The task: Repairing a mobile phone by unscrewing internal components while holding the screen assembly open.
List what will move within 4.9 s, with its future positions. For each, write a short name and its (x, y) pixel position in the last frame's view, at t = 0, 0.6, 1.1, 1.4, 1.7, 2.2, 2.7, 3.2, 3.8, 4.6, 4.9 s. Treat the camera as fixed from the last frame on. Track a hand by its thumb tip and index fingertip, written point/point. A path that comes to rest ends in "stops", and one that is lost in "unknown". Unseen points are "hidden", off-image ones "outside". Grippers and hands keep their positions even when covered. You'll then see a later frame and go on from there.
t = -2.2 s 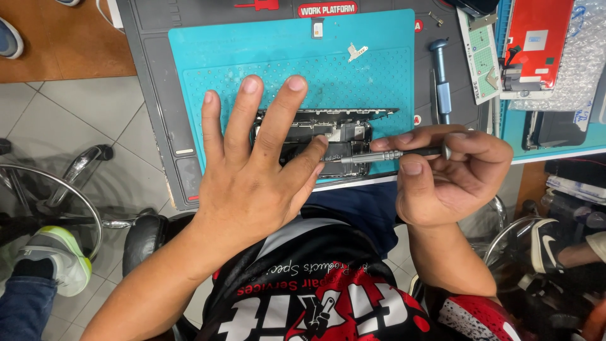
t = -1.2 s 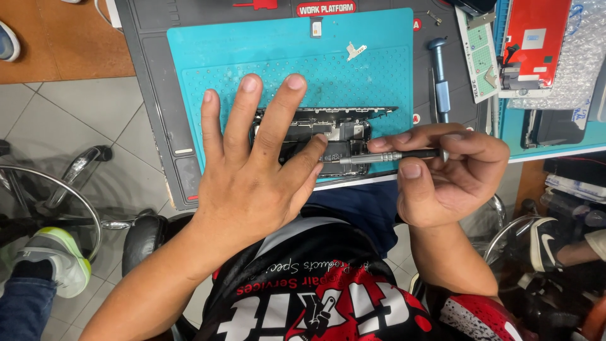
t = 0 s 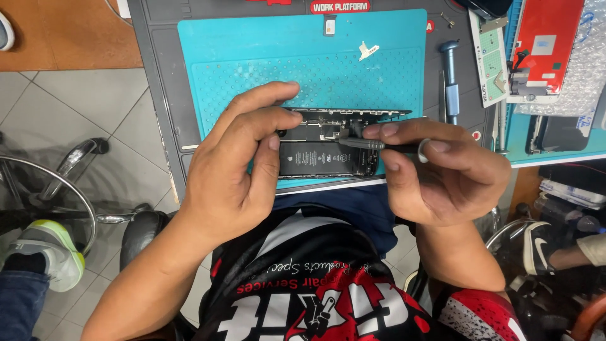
silver and black precision screwdriver: (381, 146) (351, 145) (355, 141) (354, 141) (353, 145) (357, 150) (360, 155) (430, 57) (406, 46) (381, 184) (360, 170)
opened phone with hinged screen: (328, 141) (319, 143) (316, 143) (316, 142) (317, 145) (318, 145) (318, 147) (327, 157) (325, 156) (317, 150) (315, 144)
left hand: (268, 139)/(294, 120) (258, 130)/(274, 118) (265, 118)/(264, 91) (265, 115)/(280, 83) (265, 118)/(284, 89) (265, 116)/(283, 88) (268, 120)/(283, 95) (279, 137)/(280, 108) (278, 135)/(284, 110) (258, 133)/(279, 139) (274, 141)/(278, 137)
right hand: (393, 156)/(433, 147) (333, 154)/(359, 143) (352, 163)/(367, 139) (352, 162)/(375, 147) (350, 152)/(367, 142) (369, 149)/(377, 153) (372, 156)/(378, 160) (403, 54)/(399, 37) (397, 53)/(387, 52) (325, 177)/(322, 163) (315, 166)/(307, 156)

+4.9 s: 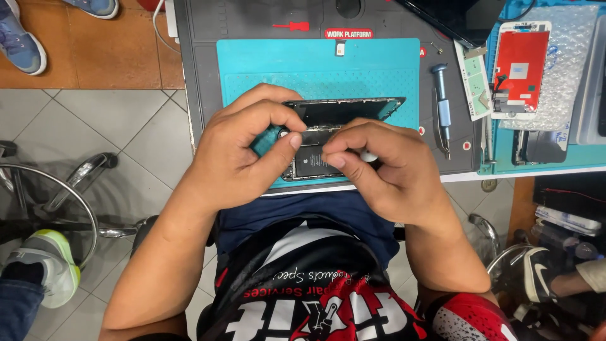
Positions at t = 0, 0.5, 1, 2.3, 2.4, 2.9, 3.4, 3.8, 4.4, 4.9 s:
silver and black precision screwdriver: (369, 157) (359, 156) (352, 169) (363, 160) (360, 161) hidden hidden hidden hidden hidden
left hand: (296, 134)/(300, 130) (299, 138)/(298, 147) (298, 138)/(299, 147) (304, 150)/(305, 150) (304, 151)/(305, 151) (300, 139)/(300, 146) (282, 130)/(301, 114) (282, 134)/(299, 104) (282, 136)/(301, 100) (279, 129)/(300, 93)
right hand: (332, 154)/(324, 147) (316, 155)/(324, 128) (314, 154)/(316, 148) (321, 150)/(333, 142) (320, 152)/(330, 142) (313, 154)/(316, 147) (302, 159)/(303, 161) (309, 152)/(310, 166) (302, 154)/(307, 163) (313, 163)/(298, 151)

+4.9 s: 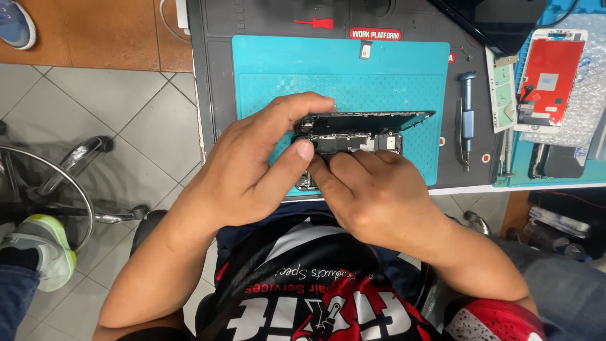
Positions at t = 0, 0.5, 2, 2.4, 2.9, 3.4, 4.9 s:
opened phone with hinged screen: (350, 145) (353, 151) (358, 160) (358, 158) stops
left hand: (303, 144)/(326, 104) (299, 141)/(321, 116) (306, 146)/(317, 133) (309, 147)/(318, 128) (298, 141)/(315, 151) (299, 138)/(320, 151) (297, 138)/(321, 147)
right hand: (330, 174)/(315, 160) (323, 180)/(309, 154) (463, 59)/(492, 48) (461, 56)/(492, 43) (463, 56)/(504, 43) (457, 55)/(497, 43) (453, 56)/(492, 43)

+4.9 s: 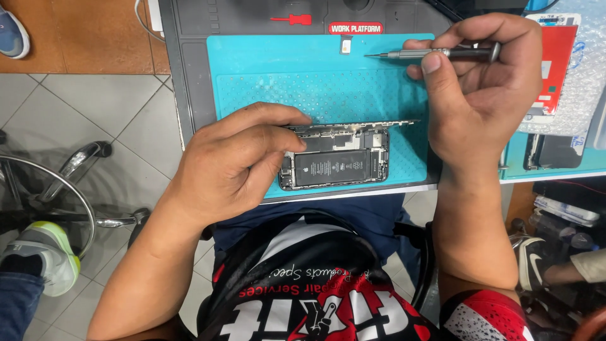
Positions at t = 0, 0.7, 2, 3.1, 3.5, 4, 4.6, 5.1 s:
silver and black precision screwdriver: (434, 54) (432, 52) (463, 98) (340, 154) (334, 162) (297, 169) (305, 172) (309, 180)
opened phone with hinged screen: (335, 154) (336, 155) (333, 153) (323, 149) (323, 150) (319, 152) stops
left hand: (275, 139)/(299, 148) (277, 140)/(300, 148) (274, 140)/(298, 144) (264, 137)/(288, 143) stops
right hand: (432, 48)/(470, 33) (431, 46)/(465, 34) (450, 104)/(559, 62) (339, 171)/(390, 149) (332, 178)/(374, 161) (305, 190)/(313, 172) (298, 189)/(321, 180) (308, 187)/(317, 190)

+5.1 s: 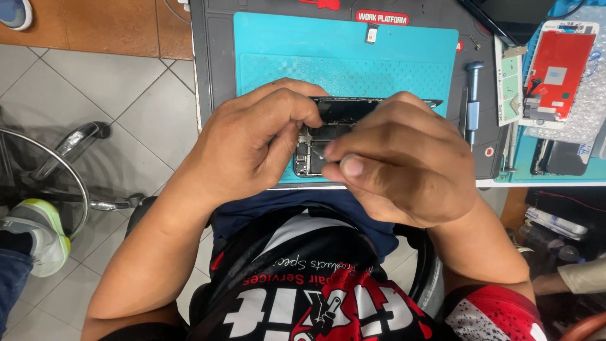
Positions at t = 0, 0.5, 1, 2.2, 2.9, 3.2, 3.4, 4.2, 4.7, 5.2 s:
silver and black precision screwdriver: (337, 160) (336, 151) (353, 166) (467, 32) (501, 89) (393, 148) (361, 145) (337, 150) (308, 144) (313, 142)
opened phone with hinged screen: (341, 135) (344, 136) (349, 135) (356, 142) (352, 136) (347, 134) (343, 135) (338, 137) (327, 141) (328, 140)
left hand: (284, 119)/(311, 122) (285, 117)/(311, 122) (289, 118)/(315, 126) (296, 125)/(325, 130) (299, 121)/(315, 113) (292, 132)/(315, 90) (290, 138)/(316, 88) (282, 148)/(323, 87) (250, 164)/(325, 85) (261, 159)/(324, 85)
right hand: (333, 168)/(348, 169) (333, 163)/(351, 157) (359, 165)/(393, 165) (497, 23)/(552, 27) (530, 95)/(529, 86) (414, 156)/(477, 147) (378, 157)/(424, 148) (354, 166)/(372, 163) (316, 162)/(319, 148) (306, 157)/(326, 147)

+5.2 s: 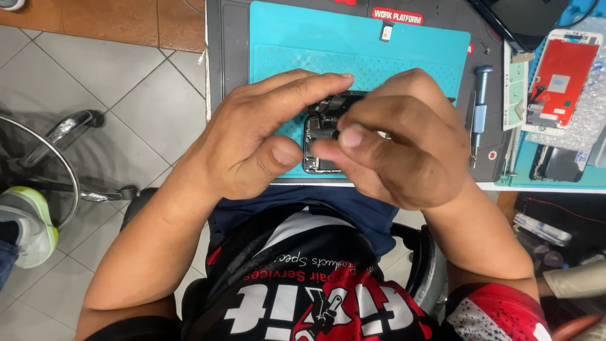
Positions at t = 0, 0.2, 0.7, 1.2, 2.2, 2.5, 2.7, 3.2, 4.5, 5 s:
silver and black precision screwdriver: (333, 134) (338, 136) (328, 136) (337, 134) (517, 37) (488, 33) (482, 33) (498, 36) (432, 135) (427, 138)
opened phone with hinged screen: (350, 133) (349, 132) (355, 133) (355, 131) (371, 139) (373, 138) (375, 138) (374, 138) (365, 136) (364, 136)
left hand: (287, 148)/(344, 78) (287, 148)/(343, 77) (291, 149)/(343, 76) (293, 148)/(344, 75) (323, 118)/(347, 95) (324, 114)/(346, 94) (324, 114)/(346, 94) (324, 114)/(348, 94) (334, 129)/(334, 123) (337, 133)/(335, 124)
right hand: (322, 150)/(349, 139) (339, 142)/(343, 141) (332, 150)/(334, 139) (350, 133)/(341, 140) (546, 37)/outside (516, 34)/(568, 33) (508, 33)/(558, 27) (529, 35)/(587, 36) (465, 144)/(530, 138) (457, 148)/(524, 145)

